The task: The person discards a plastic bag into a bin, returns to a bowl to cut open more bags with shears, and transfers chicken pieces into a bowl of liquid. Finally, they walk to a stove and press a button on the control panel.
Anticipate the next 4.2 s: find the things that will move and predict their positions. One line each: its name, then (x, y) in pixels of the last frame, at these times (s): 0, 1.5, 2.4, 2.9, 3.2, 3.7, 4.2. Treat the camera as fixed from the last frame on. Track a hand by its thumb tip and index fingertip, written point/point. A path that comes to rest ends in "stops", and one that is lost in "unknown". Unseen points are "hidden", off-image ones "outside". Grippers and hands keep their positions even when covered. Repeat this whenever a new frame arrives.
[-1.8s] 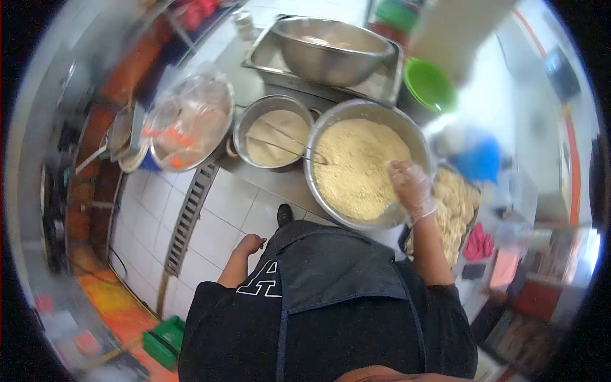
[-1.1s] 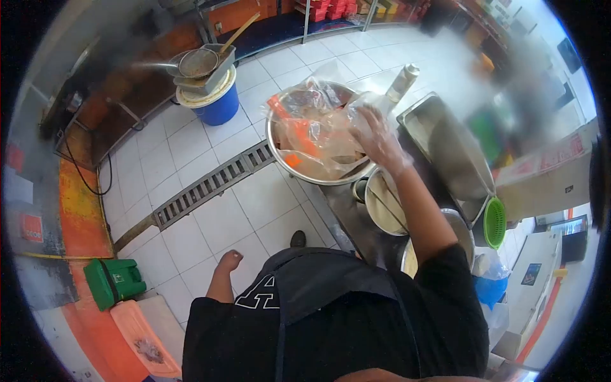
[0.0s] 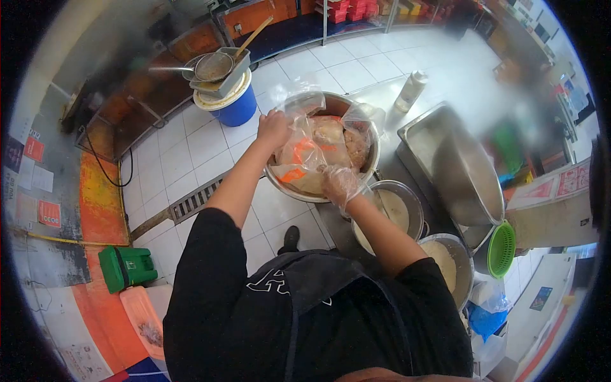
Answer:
empty clear plastic bag with orange print: (301, 162) (108, 184) (87, 265) (105, 291) (105, 286) (101, 282) hidden
left hand: (288, 133)/(286, 127) (182, 300)/(187, 308) (146, 313)/(153, 308) (139, 273)/(144, 268) (130, 268)/(136, 263) (138, 256)/(144, 254) (156, 274)/(156, 262)
right hand: (327, 179)/(327, 175) (108, 171)/(106, 171) (82, 257)/(82, 259) (105, 284)/(107, 288) (103, 280)/(105, 285) (116, 285)/(118, 291) (126, 301)/(128, 303)

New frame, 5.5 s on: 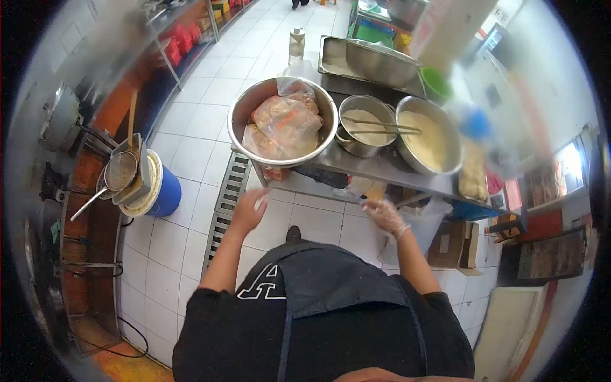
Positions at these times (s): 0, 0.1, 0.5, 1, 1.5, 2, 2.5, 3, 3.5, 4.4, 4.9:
steel kitchen knife: hidden hidden hidden hidden (329, 78) (321, 125) (307, 127) (311, 127) (312, 124) (307, 125) (299, 113)
clear bag of marinated chicken: (286, 121) (286, 121) (283, 115) (279, 102) (271, 74) (283, 120) (287, 113) (286, 114) (294, 117) (293, 117) (295, 128)
left hand: (266, 201)/(266, 192) (284, 161)/(286, 155) (313, 133)/(316, 113) (291, 104)/(288, 102) (267, 52)/(252, 53) (270, 105)/(259, 108) (286, 103)/(274, 108) (279, 102)/(272, 108) (291, 111)/(282, 112) (291, 123)/(293, 118) (284, 119)/(286, 127)
right hand: (365, 210)/(364, 208) (373, 178)/(372, 174) (355, 81)/(352, 79) (332, 108)/(334, 109) (342, 82)/(343, 84) (346, 128)/(348, 123) (325, 137)/(328, 129) (326, 137)/(336, 137) (325, 134)/(334, 133) (318, 138)/(324, 137) (320, 125)/(330, 128)

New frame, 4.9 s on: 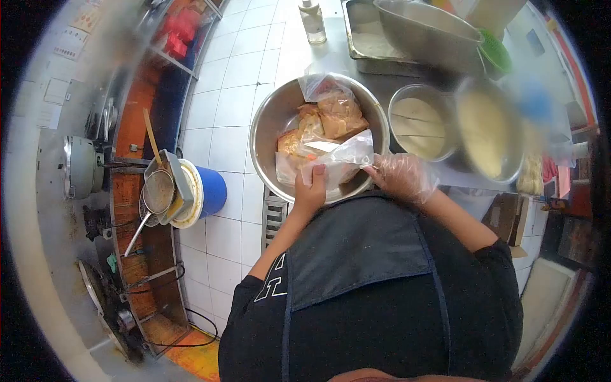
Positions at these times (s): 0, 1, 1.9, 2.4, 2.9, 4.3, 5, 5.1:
steel kitchen knife: (339, 151) (364, 166) (339, 142) (354, 156) (360, 140) (385, 100) (331, 156) (331, 157)
clear bag of marinated chicken: (337, 164) (348, 163) (360, 169) (340, 161) (347, 162) (365, 181) stops
clear bag of marinated chicken: (290, 153) (290, 153) (290, 153) (290, 153) (290, 153) (314, 147) (287, 147) (287, 148)
left hand: (320, 164)/(324, 168) (338, 147)/(335, 145) (360, 173)/(359, 168) (324, 145)/(322, 143) (337, 161)/(336, 158) (293, 151)/(293, 152) (253, 130)/(263, 130) (252, 131)/(263, 130)
right hand: (369, 170)/(381, 167) (373, 180)/(385, 176) (371, 168)/(376, 159) (370, 170)/(376, 161) (386, 155)/(385, 138) (413, 134)/(412, 123) (364, 171)/(364, 157) (362, 173)/(362, 159)

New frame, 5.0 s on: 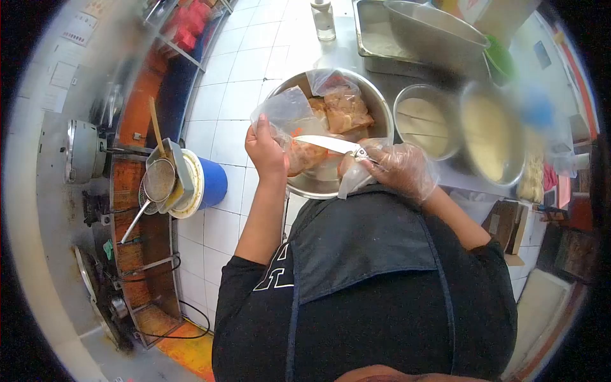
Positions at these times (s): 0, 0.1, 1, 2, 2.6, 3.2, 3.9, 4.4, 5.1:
steel kitchen knife: (336, 145) (336, 147) (366, 92) (385, 104) (362, 129) (316, 140) (350, 84) (395, 100) (369, 111)
clear bag of marinated chicken: (294, 134) (294, 134) (331, 157) (335, 163) stops
clear bag of marinated chicken: (317, 114) (317, 114) (317, 114) (316, 119) (302, 109) (292, 142) (294, 146) (356, 145) (356, 145)
left hand: (261, 116)/(271, 116) (261, 116)/(271, 116) (359, 185)/(354, 186) (320, 125)/(318, 127) (265, 93)/(278, 90) (264, 121)/(280, 120) (258, 149)/(255, 149) (313, 86)/(304, 79) (324, 63)/(328, 74)
right hand: (369, 162)/(369, 149) (366, 163)/(367, 150) (392, 122)/(397, 116) (402, 133)/(402, 126) (389, 147)/(394, 141) (343, 156)/(346, 141) (379, 99)/(386, 94) (414, 118)/(418, 116) (390, 131)/(397, 128)

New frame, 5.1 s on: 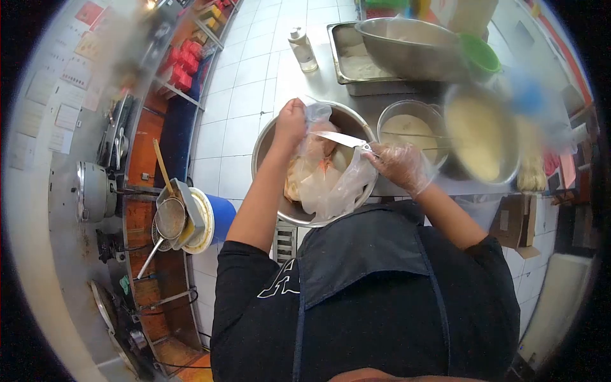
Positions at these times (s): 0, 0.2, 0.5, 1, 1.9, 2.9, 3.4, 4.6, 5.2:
steel kitchen knife: (347, 140) (339, 142) (342, 137) (348, 134) (326, 120) (322, 139) (301, 152) stops
clear bag of dark marinated chicken: (320, 137) (323, 140) (316, 148) (322, 150) (332, 148) (324, 175) (317, 180) stops
left hand: (302, 101)/(308, 110) (312, 117)/(320, 121) (292, 126)/(301, 135) (303, 124)/(312, 135) (305, 141)/(312, 142) (296, 170)/(306, 173) (295, 173)/(299, 177) (301, 177)/(307, 181) (298, 176)/(305, 180)
right hand: (369, 156)/(377, 152) (354, 154)/(363, 150) (356, 146)/(358, 135) (368, 150)/(379, 142) (347, 126)/(353, 120) (339, 142)/(342, 133) (346, 177)/(348, 173) (335, 170)/(337, 146) (343, 177)/(345, 163)

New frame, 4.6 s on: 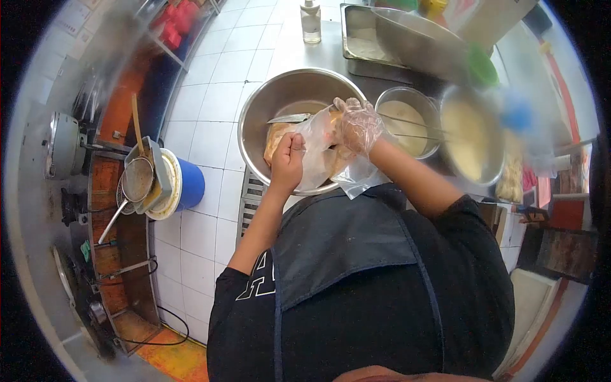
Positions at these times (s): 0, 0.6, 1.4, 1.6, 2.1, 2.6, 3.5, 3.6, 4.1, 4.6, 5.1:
large raw chicken piece: hidden (337, 125) (347, 123) (386, 144) (407, 122) hidden hidden hidden hidden hidden hidden
small raw chicken piece: hidden hidden hidden hidden hidden hidden hidden hidden (375, 94) (408, 115) (394, 116)
left hand: (299, 136)/(303, 143) (294, 136)/(299, 142) (284, 151)/(286, 154) (286, 153)/(290, 158) (287, 153)/(288, 156) (288, 154)/(286, 155) (292, 159)/(295, 156) (291, 154)/(292, 155) stops
right hand: (331, 137)/(337, 114) (339, 146)/(342, 132) (363, 117)/(344, 106) (394, 142)/(363, 125) (414, 118)/(408, 115) (386, 103)/(384, 98) (329, 141)/(332, 137) (341, 142)/(343, 138) (375, 105)/(369, 91) (401, 118)/(405, 106) (398, 112)/(401, 104)

